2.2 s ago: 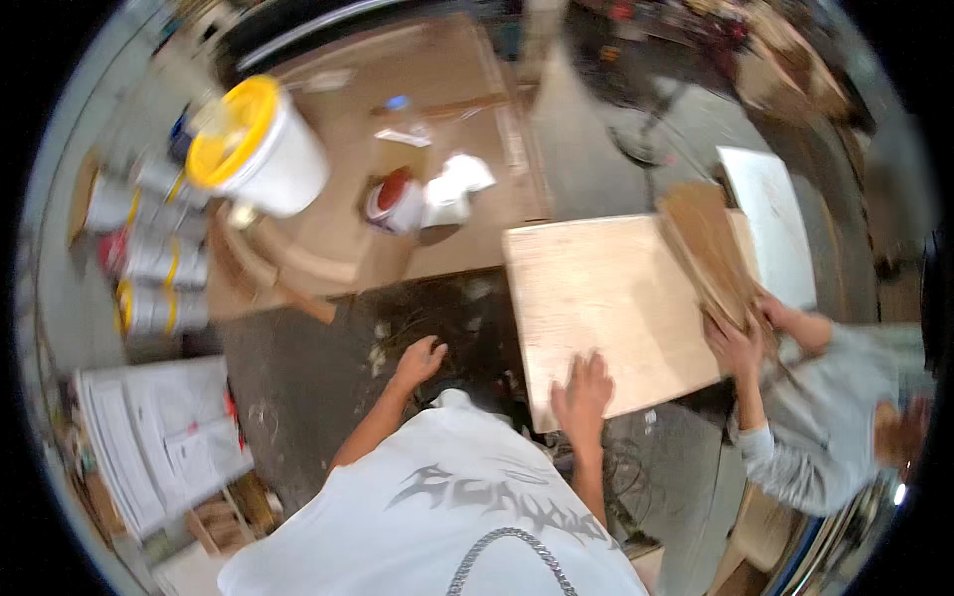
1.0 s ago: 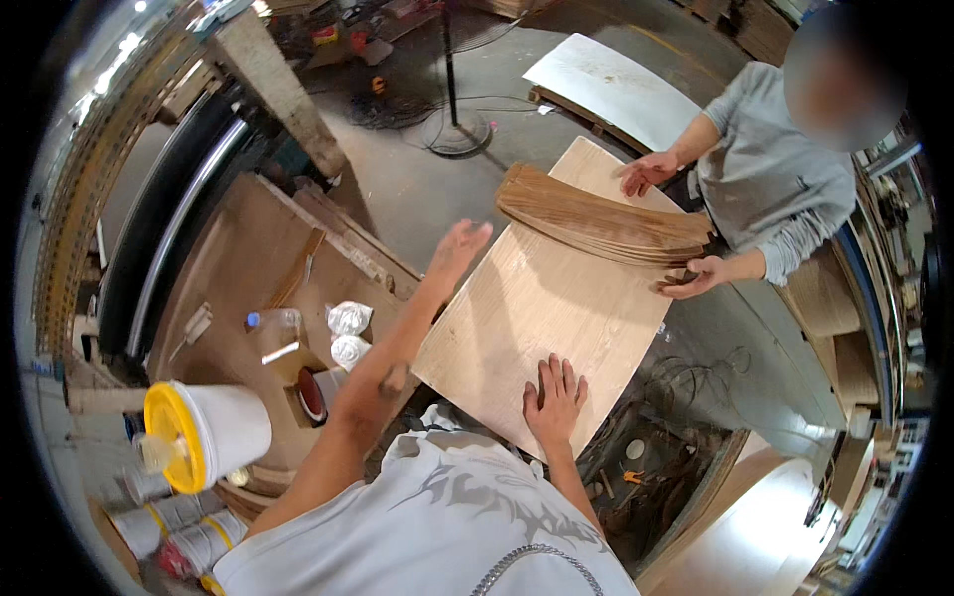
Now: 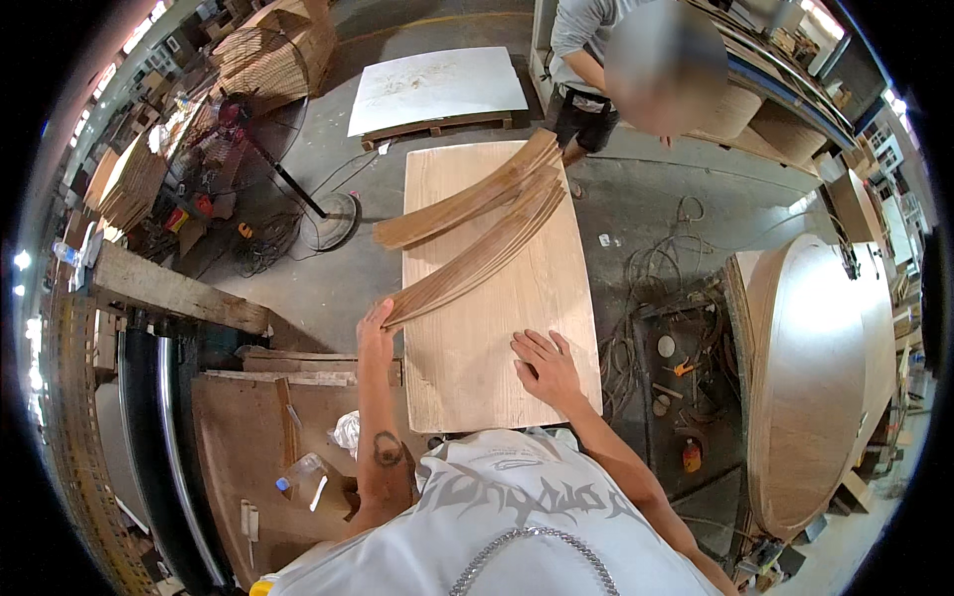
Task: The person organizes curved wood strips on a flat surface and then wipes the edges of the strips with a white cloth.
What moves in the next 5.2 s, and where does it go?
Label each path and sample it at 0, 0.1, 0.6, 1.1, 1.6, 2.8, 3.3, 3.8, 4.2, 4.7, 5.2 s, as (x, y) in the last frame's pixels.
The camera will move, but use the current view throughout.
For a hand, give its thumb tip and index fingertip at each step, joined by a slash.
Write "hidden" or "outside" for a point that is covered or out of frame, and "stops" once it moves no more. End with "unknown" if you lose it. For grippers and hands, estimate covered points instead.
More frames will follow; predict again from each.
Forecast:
stack of curved brown wood strips: (480, 265) (477, 274) (477, 323) (471, 331) (479, 333) (492, 348) (486, 350) (481, 334) (472, 330) (482, 318) (483, 320)
left hand: (385, 303)/(392, 298) (382, 324)/(389, 317) (354, 347)/(361, 336) (364, 340)/(355, 321) (398, 393)/(364, 331) (402, 387)/(399, 327) (407, 381)/(420, 326) (403, 372)/(420, 310) (390, 351)/(406, 311) (428, 354)/(440, 297) (427, 360)/(438, 323)
right hand: (522, 363)/(518, 347) (521, 363)/(519, 347) (582, 256)/(594, 245) (569, 276)/(579, 266) (587, 325)/(619, 273) (545, 369)/(520, 314) (553, 372)/(527, 318) (557, 354)/(532, 298) (554, 337)/(525, 289) (543, 325)/(532, 284) (555, 343)/(539, 312)

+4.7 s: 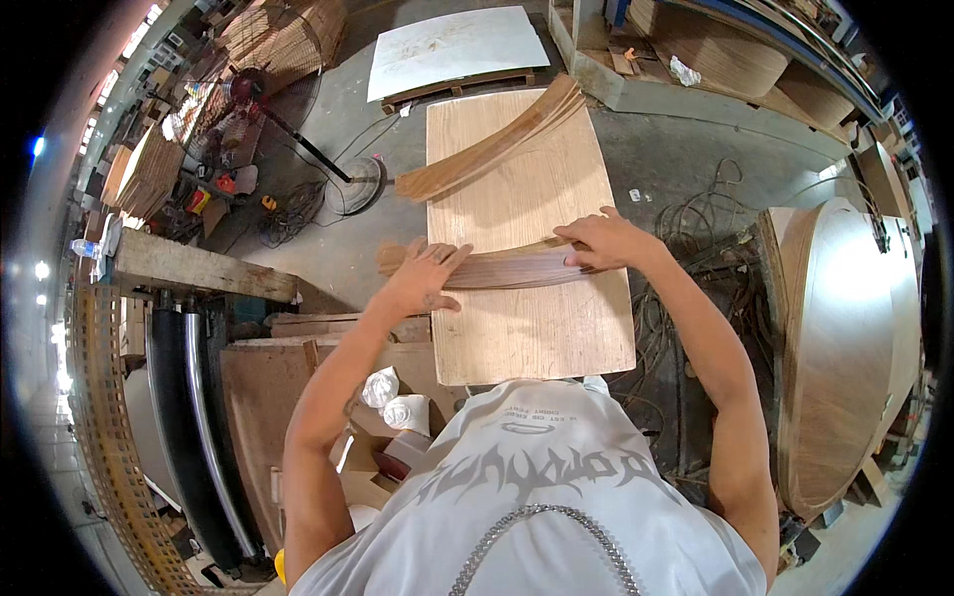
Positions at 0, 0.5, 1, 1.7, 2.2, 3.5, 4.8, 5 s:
stack of curved brown wood strips: (510, 267) (510, 268) (506, 266) (506, 266) (506, 266) (506, 266) (499, 231) (494, 235)
curved pale wood strip: hidden hidden (518, 357) (511, 335) (520, 312) (515, 259) stops
left hand: (455, 306)/(466, 247) (453, 311)/(464, 272) (457, 384)/(468, 351) (459, 342)/(463, 348) (479, 362)/(463, 306) (472, 328)/(456, 298) (442, 259)/(439, 224) (438, 261)/(438, 237)
right hand: (571, 273)/(560, 232) (585, 292)/(568, 259) (591, 375)/(563, 339) (572, 362)/(557, 301) (581, 337)/(576, 297) (591, 311)/(592, 276) (569, 230)/(549, 201) (564, 230)/(542, 211)

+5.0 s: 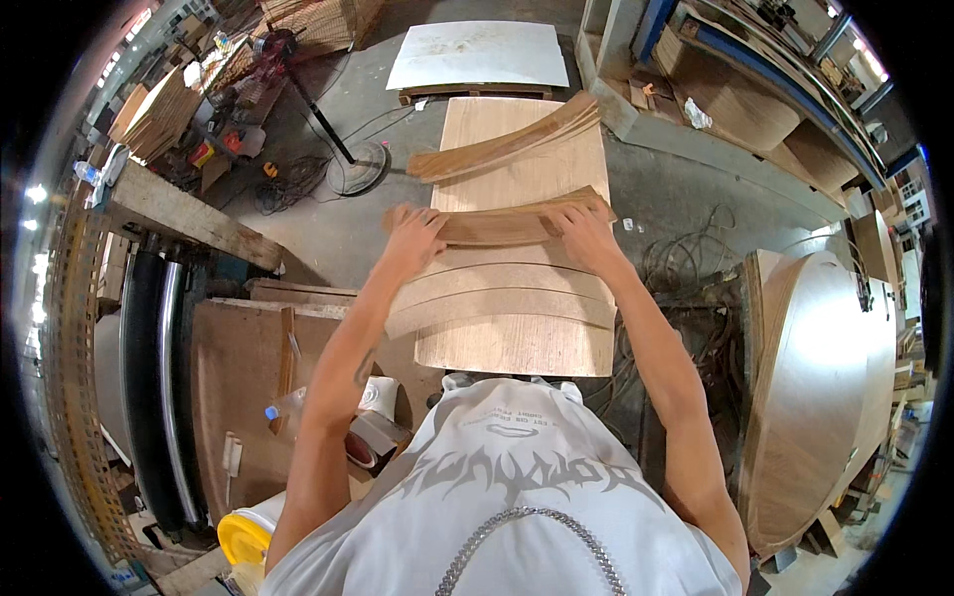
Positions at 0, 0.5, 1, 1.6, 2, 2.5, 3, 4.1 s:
stack of curved brown wood strips: (499, 226) (509, 221) (509, 221) (522, 219) (510, 222) (517, 219) (502, 215) (504, 220)
left hand: (440, 242)/(445, 219) (444, 347)/(440, 336) (459, 344)/(444, 306) (443, 237)/(453, 212) (447, 238)/(453, 214) (445, 240)/(452, 210) (438, 242)/(449, 206) (440, 235)/(452, 210)
right hand: (567, 235)/(550, 213) (567, 364)/(573, 342) (571, 343)/(585, 318) (550, 237)/(546, 210) (560, 230)/(554, 211) (557, 229)/(553, 207) (539, 215)/(537, 199) (556, 221)/(555, 208)

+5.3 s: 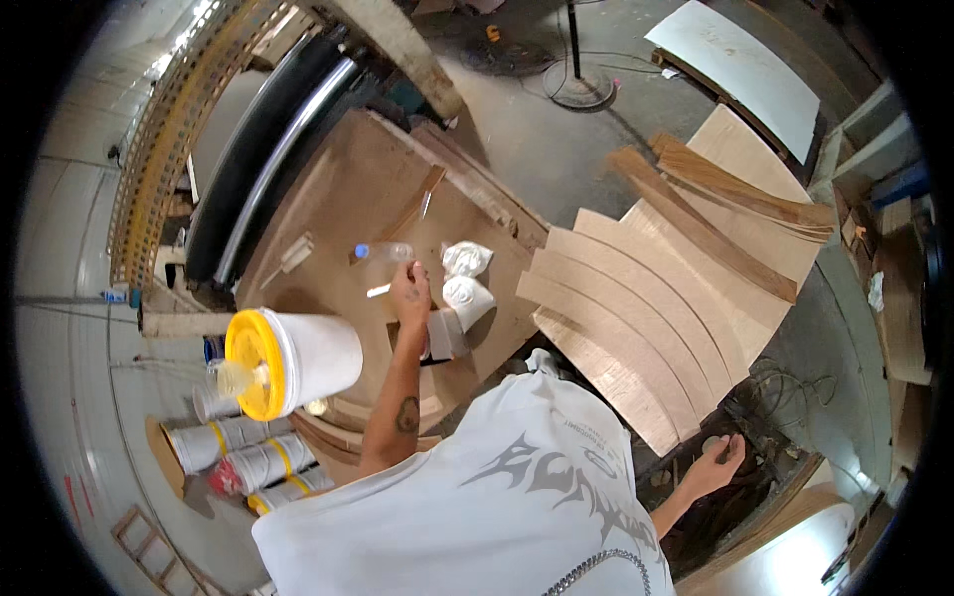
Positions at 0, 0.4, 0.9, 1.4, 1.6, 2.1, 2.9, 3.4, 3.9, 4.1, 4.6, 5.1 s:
white cloth-like pouch: (467, 258) (467, 258) (473, 254) (500, 243) (552, 303) (684, 364) (700, 418) (679, 417) (708, 407) (718, 417) (733, 481) (722, 476)
left hand: (433, 266)/(432, 266) (482, 277)/(469, 272) (472, 261)/(471, 259) (470, 264)/(479, 256) (513, 278)/(528, 271) (553, 298)/(562, 309) (589, 380)/(604, 370) (582, 384)/(594, 372) (618, 409)/(635, 367) (634, 425)/(650, 388) (627, 439)/(646, 414) (620, 437)/(641, 418)
right hand: (732, 435)/(743, 432) (724, 398)/(735, 389) (680, 397)/(690, 389) (604, 275)/(565, 243) (625, 287)/(551, 252) (697, 364)/(696, 325) (723, 442)/(734, 386) (666, 433)/(734, 412) (763, 441)/(760, 338) (771, 441)/(778, 354) (753, 451)/(767, 417) (746, 459)/(750, 426)

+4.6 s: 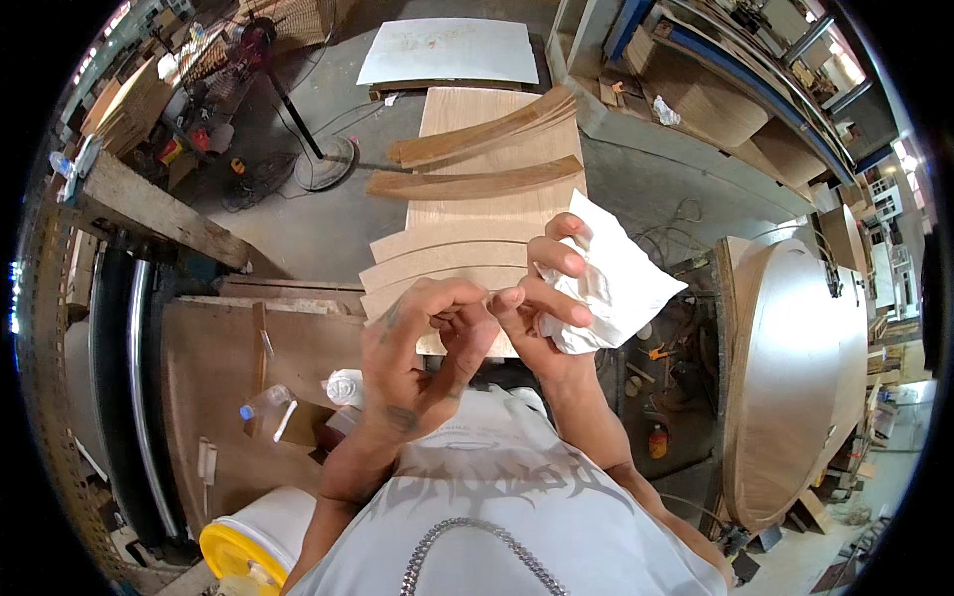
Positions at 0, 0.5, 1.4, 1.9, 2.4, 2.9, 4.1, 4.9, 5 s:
white cloth-like pouch: (614, 280) (596, 281) (620, 291) (589, 251) (528, 249) (541, 276) (546, 295) (551, 287) (550, 286)
left hand: (491, 327)/(478, 293) (487, 333)/(481, 301) (593, 380)/(579, 263) (565, 336)/(521, 255) (515, 304)/(493, 282) (473, 316)/(457, 281) (506, 309)/(500, 300) (497, 293)/(490, 286) (497, 293)/(491, 285)
right hand: (610, 253)/(580, 217) (605, 259)/(571, 232) (613, 260)/(586, 231) (613, 225)/(581, 192) (599, 232)/(525, 190) (584, 258)/(569, 224) (573, 275)/(545, 260) (572, 262)/(551, 253) (573, 263)/(551, 254)

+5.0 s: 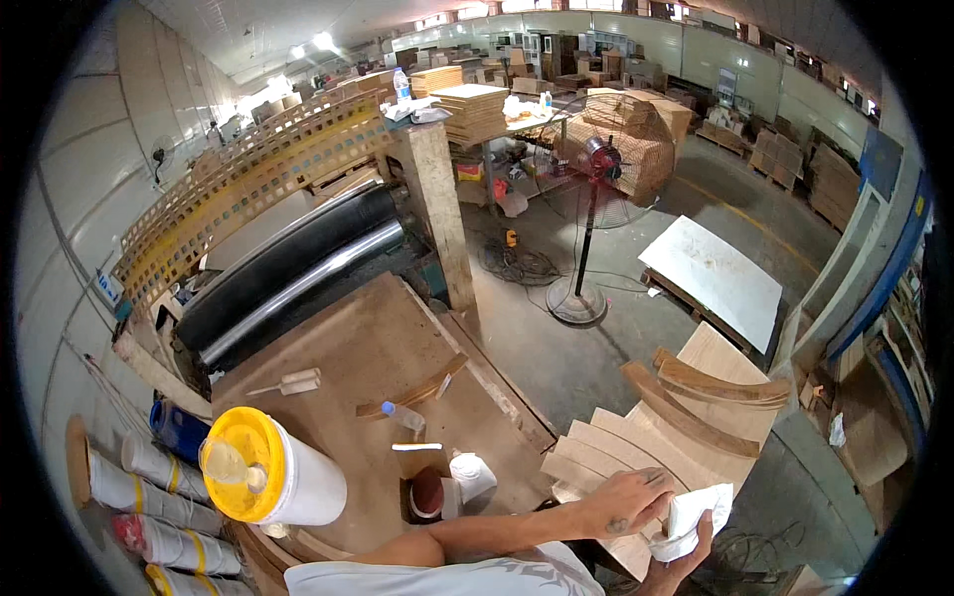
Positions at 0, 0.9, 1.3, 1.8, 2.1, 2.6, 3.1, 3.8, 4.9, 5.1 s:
white cloth-like pouch: (692, 519) (698, 525) (701, 533) (699, 533) (699, 530) (691, 528) (692, 521) (673, 511) (603, 469) (600, 472)
left hand: (666, 501)/(666, 493) (666, 500)/(655, 499) (671, 511)/(667, 509) (663, 510)/(663, 509) (663, 507)/(662, 507) (660, 497)/(651, 502) (643, 465)/(638, 471) (612, 446)/(610, 454) (512, 448)/(518, 462) (512, 448)/(518, 463)
right hand: (713, 513)/(703, 500) (719, 526)/(716, 506) (712, 532)/(714, 512) (714, 537)/(717, 511) (714, 535)/(719, 507) (709, 531)/(714, 503) (712, 524)/(716, 494) (710, 505)/(685, 471) (625, 457)/(614, 449) (610, 456)/(604, 457)

